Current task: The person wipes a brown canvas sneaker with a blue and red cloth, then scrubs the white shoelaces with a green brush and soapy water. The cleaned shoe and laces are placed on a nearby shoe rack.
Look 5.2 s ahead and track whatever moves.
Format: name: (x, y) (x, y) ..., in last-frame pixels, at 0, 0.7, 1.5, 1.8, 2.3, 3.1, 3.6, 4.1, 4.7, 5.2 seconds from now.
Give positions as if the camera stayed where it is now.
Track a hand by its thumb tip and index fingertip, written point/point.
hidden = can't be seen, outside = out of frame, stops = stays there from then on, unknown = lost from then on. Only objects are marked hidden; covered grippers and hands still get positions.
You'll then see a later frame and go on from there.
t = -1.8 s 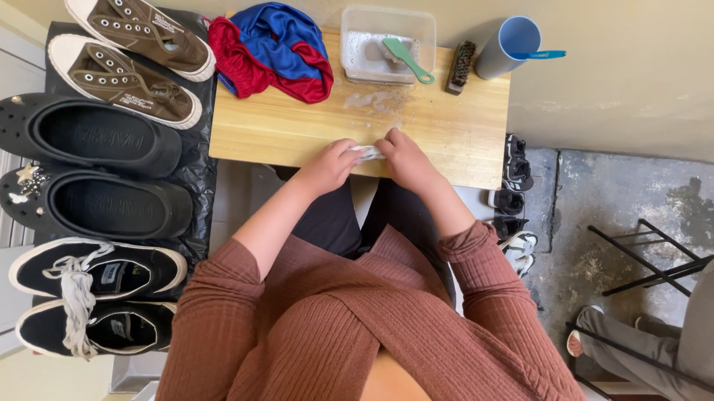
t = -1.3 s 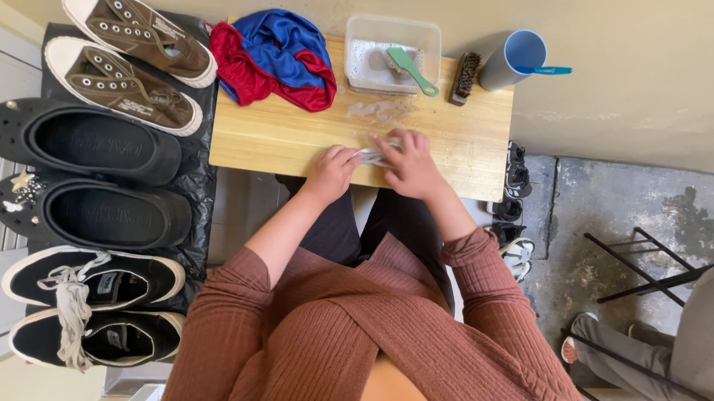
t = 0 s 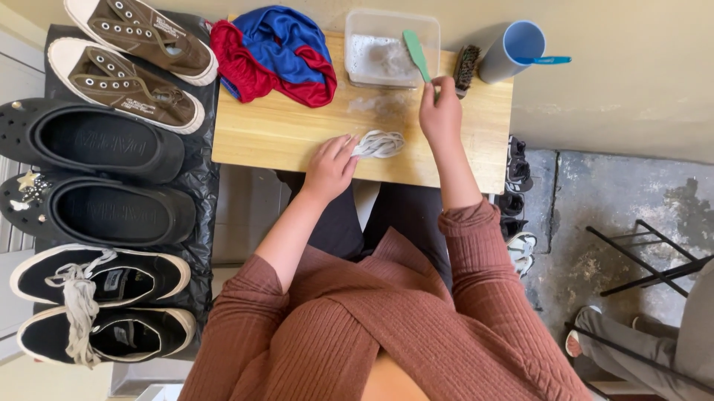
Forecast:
green scrub brush: (419, 60) (398, 152) (380, 160) (383, 157) (438, 121) (419, 89) (374, 154) (395, 143) (389, 147) (401, 143)
left hand: (359, 157)/(358, 141) (359, 161)/(364, 157) stops
right hand: (426, 87)/(430, 88) (398, 174)/(400, 162) (389, 178)/(391, 166) (392, 172)/(393, 159) (431, 146)/(432, 143) (423, 104)/(426, 109) (386, 172)/(388, 174) (390, 163)/(395, 166) (387, 171)/(390, 176) (399, 164)/(402, 167)

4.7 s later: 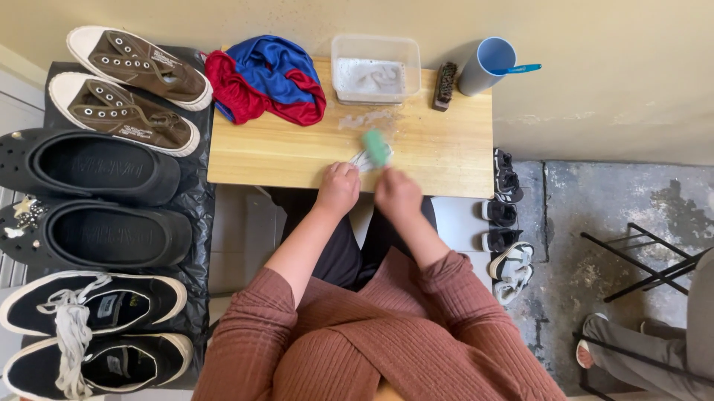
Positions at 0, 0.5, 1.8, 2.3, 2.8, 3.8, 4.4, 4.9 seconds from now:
green scrub brush: (380, 157) (391, 153) (400, 149) (393, 118) (394, 76) (385, 140) (385, 150) (360, 172)
left hand: (354, 176)/(355, 176) (355, 177)/(356, 174) (355, 177)/(356, 175) (355, 177)/(356, 175) (361, 168)/(359, 171) (352, 176)/(346, 157) (349, 174)/(351, 171) (349, 174)/(350, 171)
right hand: (380, 181)/(383, 186) (391, 174)/(394, 176) (395, 170)/(400, 176) (397, 130)/(402, 141) (405, 82)/(405, 82) (394, 157)/(396, 142) (388, 163)/(388, 157) (375, 180)/(372, 171)

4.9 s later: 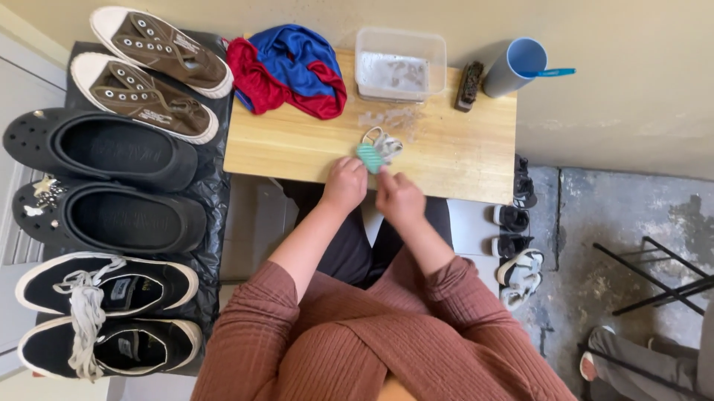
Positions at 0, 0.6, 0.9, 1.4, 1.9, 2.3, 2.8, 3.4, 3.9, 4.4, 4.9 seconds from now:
green scrub brush: (377, 167) (432, 142) (441, 143) (437, 125) (406, 147) (400, 147) (393, 139) (420, 106) (409, 69) (430, 76) (389, 156)
left hand: (366, 168)/(367, 165) (369, 173)/(365, 165) (373, 160)/(371, 146) (374, 164)/(372, 167) (390, 180)/(383, 164) (388, 179)/(385, 166) (357, 171)/(363, 169) (366, 171)/(366, 150) (364, 167)/(368, 150) (365, 165)/(370, 158) (367, 168)/(369, 163)
right hand: (392, 177)/(390, 167) (434, 155)/(434, 149) (421, 156)/(429, 149) (439, 147)/(448, 146) (393, 164)/(396, 168) (385, 162)/(388, 170) (393, 151)/(401, 139) (420, 126)/(426, 115) (419, 80)/(422, 79) (441, 80)/(440, 85) (394, 170)/(394, 158)

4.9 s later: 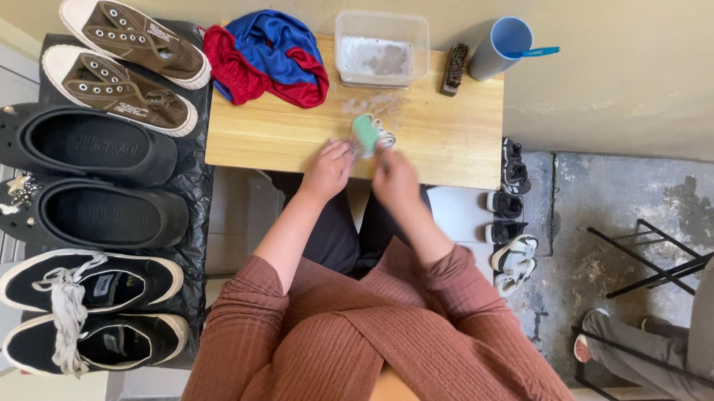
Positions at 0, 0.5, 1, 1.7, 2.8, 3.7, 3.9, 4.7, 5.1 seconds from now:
bundle of white shoelaces: (379, 137) (365, 139) (373, 135) (376, 138) (378, 140) (376, 142) (366, 140) (367, 136) (366, 134)
green scrub brush: (371, 145) (386, 143) (376, 147) (360, 150) (373, 148) (364, 159) (388, 143) (387, 114) (397, 53)
right hand: (378, 159)/(377, 147) (388, 160)/(388, 148) (380, 169)/(380, 155) (367, 178)/(368, 157) (373, 170)/(377, 159) (374, 179)/(372, 163) (387, 169)/(385, 154) (391, 127)/(392, 122) (410, 71)/(410, 72)

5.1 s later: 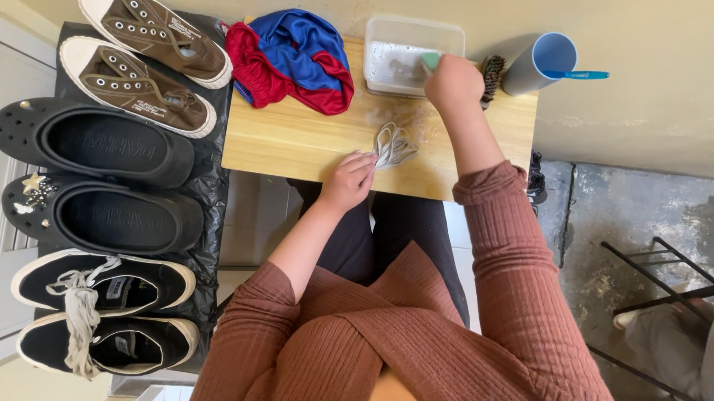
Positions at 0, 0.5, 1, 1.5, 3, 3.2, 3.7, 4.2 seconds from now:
green scrub brush: (431, 62) (416, 120) (394, 153) (428, 140) (416, 146) (433, 103) (412, 134) (392, 163)
right hand: (443, 82)/(442, 83) (416, 135)/(419, 138) (404, 163)/(406, 153) (422, 160)/(424, 153) (420, 167)/(420, 153) (437, 119)/(438, 111) (422, 80)/(418, 83) (403, 173)/(404, 172)

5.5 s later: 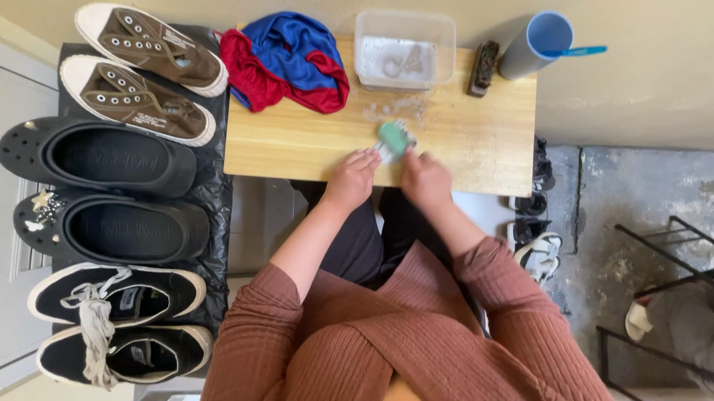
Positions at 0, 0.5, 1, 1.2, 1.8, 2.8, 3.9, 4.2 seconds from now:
bundle of white shoelaces: (387, 148) (387, 142) (391, 140) (390, 140) (397, 137) (376, 136) (373, 141) (372, 145)
green scrub brush: (400, 147) (403, 142) (423, 144) (405, 155) (433, 51) (413, 134) (387, 145) (384, 144)
left hand: (371, 166)/(380, 157) (371, 165)/(379, 158) (371, 166)/(380, 157) (370, 165)/(380, 156) (376, 151)/(380, 152) (360, 160)/(364, 154) stops
right hand: (410, 159)/(410, 146) (408, 170)/(407, 153) (428, 168)/(426, 151) (421, 173)/(419, 155) (446, 70)/(443, 68) (413, 163)/(410, 145) (401, 164)/(397, 145) (397, 162)/(393, 147)

